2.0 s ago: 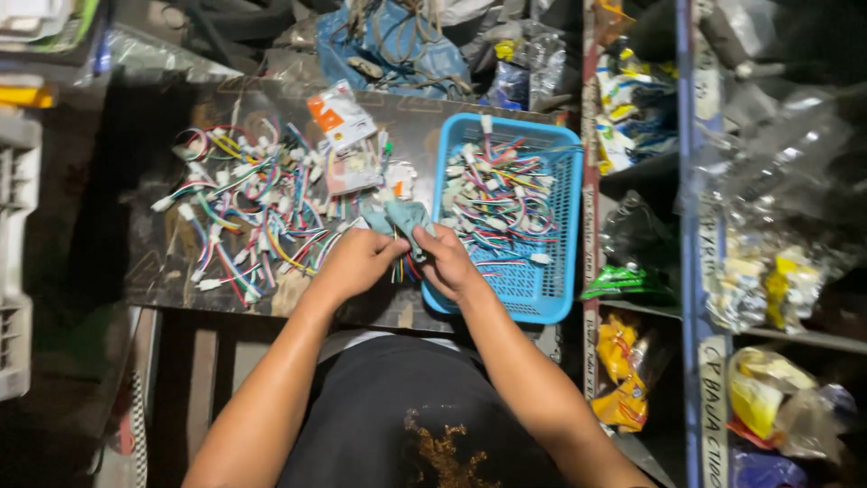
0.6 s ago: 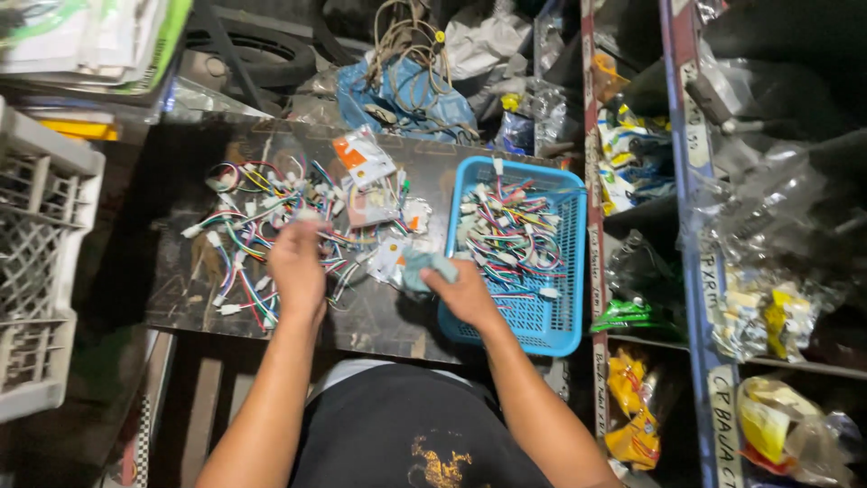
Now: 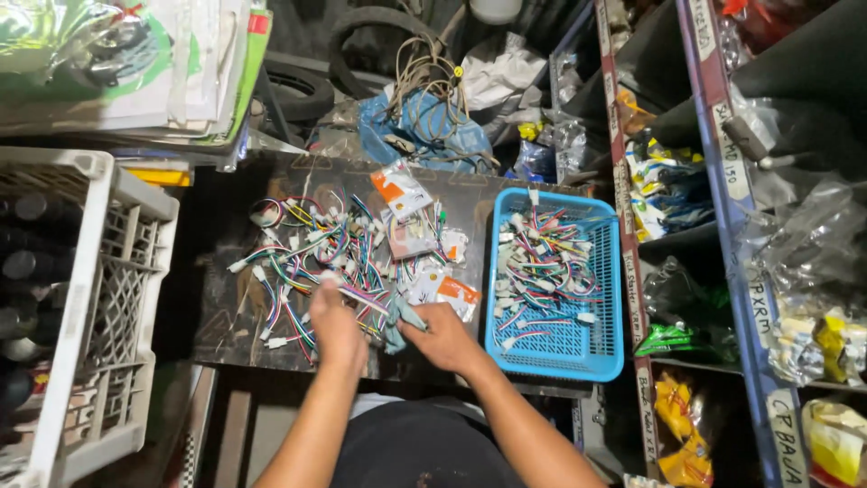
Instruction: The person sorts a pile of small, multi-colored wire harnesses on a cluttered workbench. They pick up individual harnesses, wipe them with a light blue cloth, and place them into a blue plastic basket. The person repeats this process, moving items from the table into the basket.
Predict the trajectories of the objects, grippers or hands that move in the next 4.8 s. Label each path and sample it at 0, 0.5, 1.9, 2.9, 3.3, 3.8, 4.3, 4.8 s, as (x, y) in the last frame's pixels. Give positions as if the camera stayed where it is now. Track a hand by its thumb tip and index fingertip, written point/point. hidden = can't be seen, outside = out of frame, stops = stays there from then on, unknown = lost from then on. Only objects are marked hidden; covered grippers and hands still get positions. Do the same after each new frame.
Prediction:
light blue cloth: (400, 320) (423, 297) (467, 291) (464, 284) (491, 341) (528, 353) (431, 319) (363, 313)
multi-colored wire harness: (356, 293) (409, 280) (460, 310) (429, 292) (493, 300) (512, 333) (416, 322) (345, 308)
left hand: (326, 283)/(339, 275) (407, 283)/(412, 282) (457, 312)/(456, 324) (418, 297)/(419, 293) (487, 306)/(485, 309) (500, 343)/(499, 329) (411, 324)/(416, 316) (346, 313)/(336, 296)
right hand: (403, 327)/(423, 340) (416, 298)/(417, 311) (467, 292)/(463, 296) (461, 286)/(469, 271) (503, 312)/(487, 296) (541, 336)/(531, 333) (434, 327)/(431, 296) (364, 326)/(361, 288)

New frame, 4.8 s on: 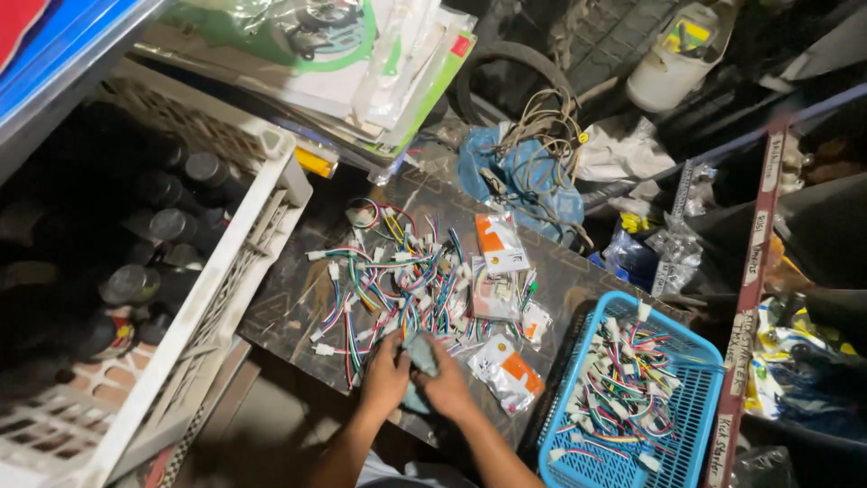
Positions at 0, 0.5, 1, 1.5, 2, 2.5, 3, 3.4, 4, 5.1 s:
light blue cloth: (420, 363) (442, 368) (501, 387) (519, 396) (515, 380) (513, 332) (493, 339) (517, 348) (587, 438) (565, 472)
multi-colored wire harness: (404, 350) (434, 328) (456, 347) (492, 368) (484, 363) (473, 360) (471, 364) (491, 358) (562, 413) (557, 419)
yellow and black wire harness: (428, 357) (430, 355) hidden hidden hidden hidden (364, 358) stops
left hand: (403, 356)/(398, 332) (437, 329)/(429, 328) (445, 348)/(454, 343) (489, 382)/(495, 374) (482, 384)/(482, 363) (464, 353)/(466, 361) (467, 395)/(475, 384) (478, 375)/(483, 391) (550, 427)/(550, 452) (577, 447)/(577, 429)
right hand: (417, 378)/(426, 335) (439, 366)/(441, 337) (502, 385)/(506, 359) (535, 376)/(532, 359) (520, 360)/(522, 366) (567, 337)/(538, 316) (513, 352)/(476, 352) (534, 356)/(510, 342) (593, 423)/(570, 433) (567, 447)/(552, 449)

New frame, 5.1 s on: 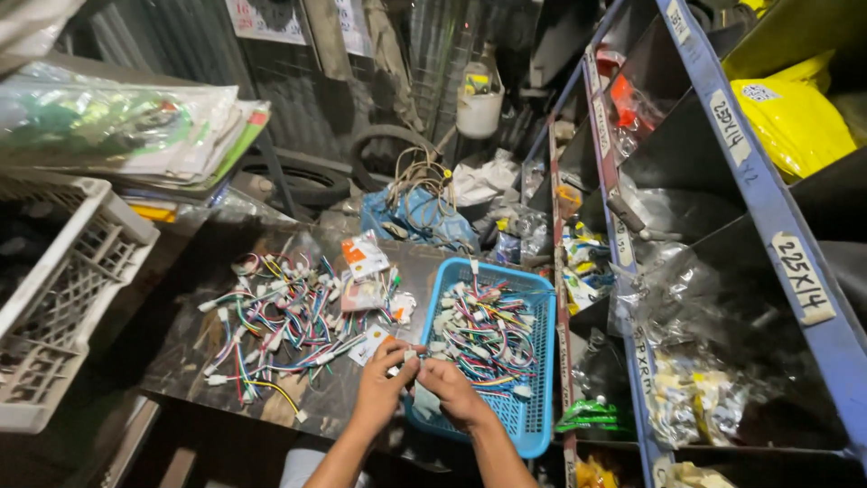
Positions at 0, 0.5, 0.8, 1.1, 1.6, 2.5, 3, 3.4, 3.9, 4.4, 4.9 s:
light blue cloth: (427, 396) (464, 384) (489, 378) (500, 361) (506, 353) (470, 320) (422, 336) (455, 347) (478, 352) (532, 353) (429, 377)
multi-colored wire harness: (412, 357) (441, 359) (446, 364) (464, 352) (466, 383) hidden hidden hidden hidden hidden hidden
multi-colored wire harness: hidden hidden hidden hidden (336, 347) (341, 342) (400, 327) (432, 356) (450, 372) (468, 384) (411, 342)
left hand: (417, 363)/(422, 353) (430, 364)/(433, 355) (421, 366)/(419, 358) (410, 372)/(411, 370) (402, 414)/(406, 419) (330, 359)/(325, 349) (400, 334)/(395, 325) (430, 365)/(427, 353) (444, 381)/(433, 371) (428, 405)/(426, 401) (400, 377)/(400, 367)
right hand: (419, 372)/(414, 382) (455, 372)/(464, 384) (476, 364)/(481, 372) (491, 347)/(496, 351) (497, 356)/(511, 355) (461, 323)/(461, 308) (442, 311)/(429, 309) (472, 329)/(464, 327) (485, 328)/(476, 329) (547, 333)/(541, 343) (441, 342)/(426, 336)

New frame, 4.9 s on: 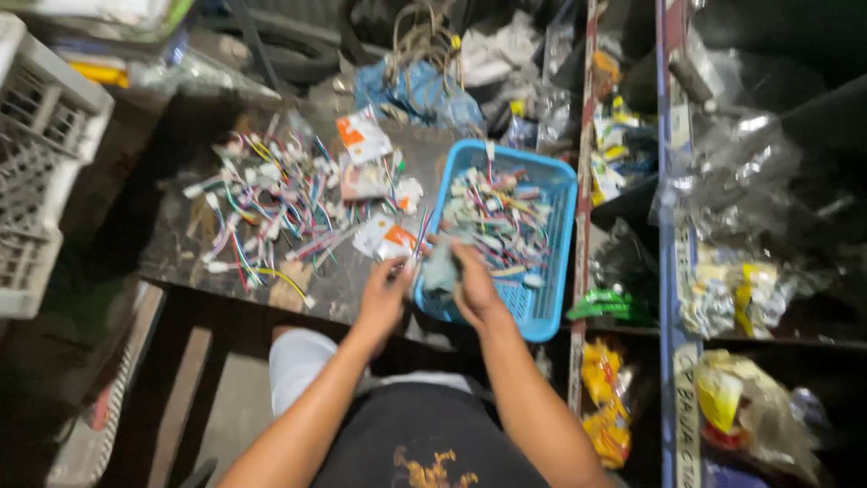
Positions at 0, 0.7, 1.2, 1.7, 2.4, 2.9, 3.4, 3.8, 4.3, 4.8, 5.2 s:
light blue cloth: (440, 272) (433, 284) (439, 288) (464, 292) (475, 294) (503, 274) (509, 284) (518, 264) (389, 282) (328, 257) (339, 241)
multi-colored wire harness: (421, 237) (401, 238) (416, 242) (426, 245) (432, 248) (462, 238) (458, 239) (472, 255) hidden hidden hidden
left hand: (408, 272)/(408, 262) (400, 235)/(398, 239) (425, 260)/(415, 259) (422, 243)/(417, 249) (426, 245)/(433, 262) (454, 247)/(457, 241) (444, 241)/(448, 240) (417, 261)/(417, 252) (363, 265)/(359, 256) (317, 260)/(302, 249) (288, 252)/(287, 242)
right hand: (454, 237)/(438, 231) (425, 265)/(434, 265) (436, 253)/(430, 257) (449, 264)/(449, 275) (462, 268)/(455, 262) (495, 254)/(494, 244) (495, 264)/(494, 249) (508, 259)/(505, 252) (379, 259)/(368, 252) (319, 239)/(329, 217) (337, 244)/(338, 224)

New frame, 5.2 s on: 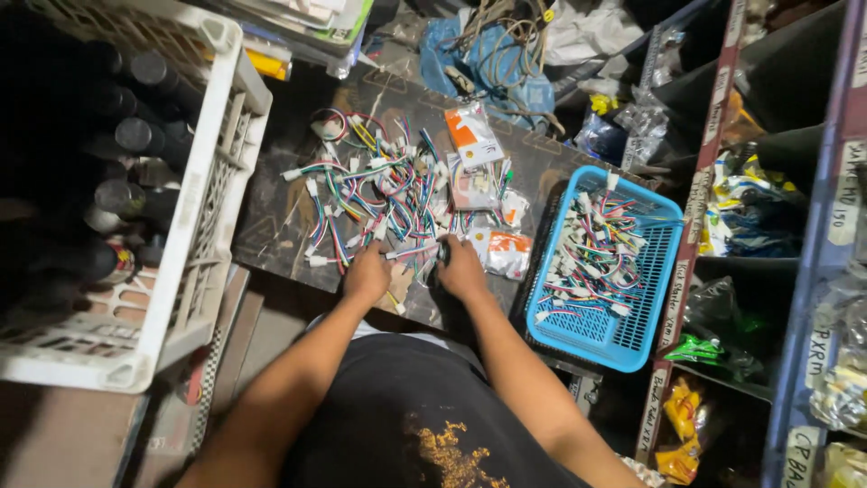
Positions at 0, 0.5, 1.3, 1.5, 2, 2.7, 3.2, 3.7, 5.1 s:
light blue cloth: (442, 260) (445, 264) (459, 307) (468, 299) (470, 304) (469, 301) (466, 307) (537, 291) (597, 278)
multi-colored wire harness: (413, 249) (408, 249) (452, 262) (462, 258) (459, 260) (458, 259) (456, 260) (502, 250) (591, 288)
orange and white plastic packet: (499, 251) (499, 251) (499, 251) (499, 251) (499, 251) (499, 251) (504, 234) (507, 250) (507, 250)
left hand: (388, 265)/(385, 252) (388, 265)/(381, 260) (448, 264)/(458, 251) (461, 267)/(466, 256) (461, 267)/(453, 259) (458, 268)/(458, 266) (451, 263)/(444, 262) (486, 246)/(487, 245) (597, 296)/(595, 286)
right hand: (440, 263)/(440, 240) (439, 273)/(445, 250) (454, 291)/(454, 256) (462, 291)/(467, 255) (466, 287)/(469, 249) (469, 279)/(468, 251) (462, 286)/(469, 277) (543, 271)/(539, 254) (607, 282)/(597, 267)

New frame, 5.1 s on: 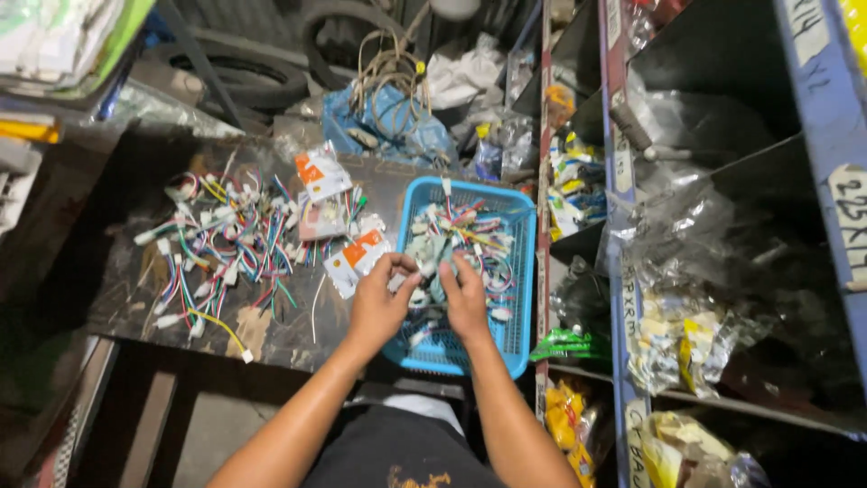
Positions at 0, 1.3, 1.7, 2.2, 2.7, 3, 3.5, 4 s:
light blue cloth: (439, 268) (450, 275) (450, 280) (452, 283) (455, 279) (464, 280) (468, 276) (450, 288)
multi-colored wire harness: (417, 275) (431, 277) (430, 278) (433, 282) (436, 275) (446, 287) (456, 250) (447, 256)
left hand: (417, 280)/(411, 270) (437, 281)/(437, 278) (432, 282)/(435, 280) (435, 285)/(439, 290) (438, 282)/(442, 283) (450, 292)/(453, 288) (457, 257)/(459, 255) (441, 258)/(447, 250)
right hand: (444, 269)/(442, 258) (443, 268)/(440, 269) (445, 264)/(445, 276) (450, 260)/(448, 285) (445, 268)/(448, 275) (461, 259)/(456, 283) (470, 262)/(472, 252) (440, 275)/(444, 290)

